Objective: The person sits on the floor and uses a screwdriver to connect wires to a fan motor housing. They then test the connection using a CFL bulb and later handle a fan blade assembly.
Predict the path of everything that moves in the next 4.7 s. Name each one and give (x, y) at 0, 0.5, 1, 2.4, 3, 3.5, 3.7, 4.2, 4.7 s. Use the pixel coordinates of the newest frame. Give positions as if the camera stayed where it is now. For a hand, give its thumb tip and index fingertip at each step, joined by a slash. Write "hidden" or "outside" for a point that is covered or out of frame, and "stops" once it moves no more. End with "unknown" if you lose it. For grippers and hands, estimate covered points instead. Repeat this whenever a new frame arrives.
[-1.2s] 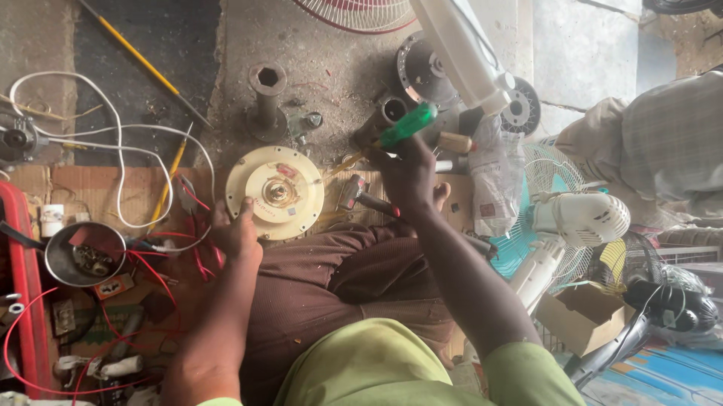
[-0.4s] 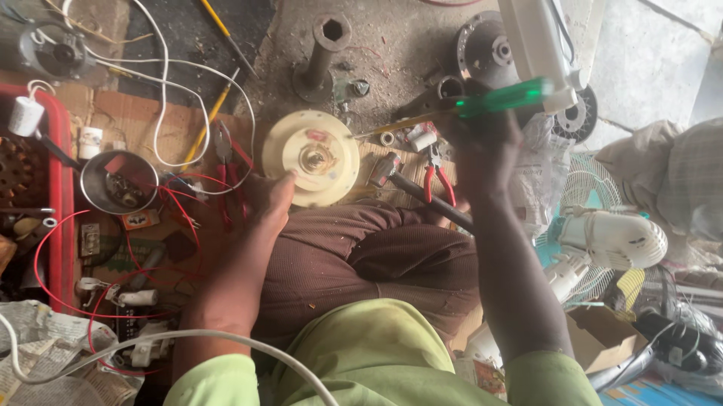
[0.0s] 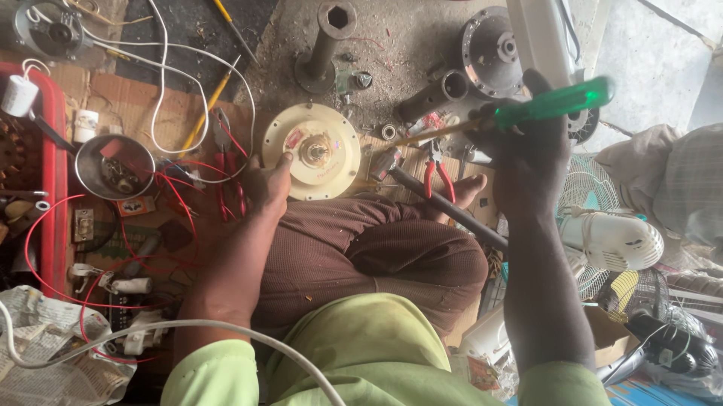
green-handled screwdriver: (493, 120) (478, 120) (445, 117) (424, 98) (432, 91) (435, 90) (442, 92) stops
left hand: (291, 156)/(270, 156) (301, 159)/(278, 154) (332, 155)/(330, 144) (338, 134)/(336, 128) (340, 135)/(335, 123) (293, 135)/(267, 139) (295, 134)/(276, 135) (300, 138)/(283, 125) (295, 130)/(291, 121)
right hand: (490, 123)/(530, 77) (502, 116)/(564, 74) (458, 119)/(511, 83) (500, 51)/(483, 64) (508, 44)/(506, 40) (462, 82)/(510, 33) (468, 87)/(520, 35) (471, 84)/(531, 33) (471, 92)/(529, 40)

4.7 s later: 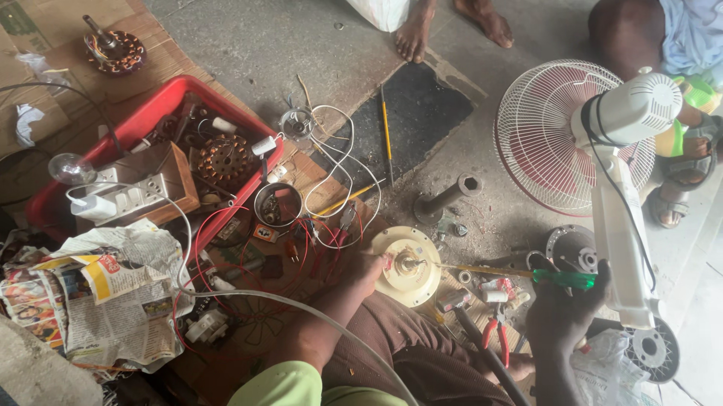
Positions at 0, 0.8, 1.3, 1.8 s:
green-handled screwdriver: (520, 273) (558, 292) (529, 289) (526, 287)
left hand: (392, 248)/(391, 240) (395, 252)/(383, 251) (389, 255)/(383, 263) (390, 254)/(385, 264)
right hand: (545, 283)/(604, 266) (576, 301)/(648, 295) (549, 294)/(613, 284) (543, 290)/(604, 278)

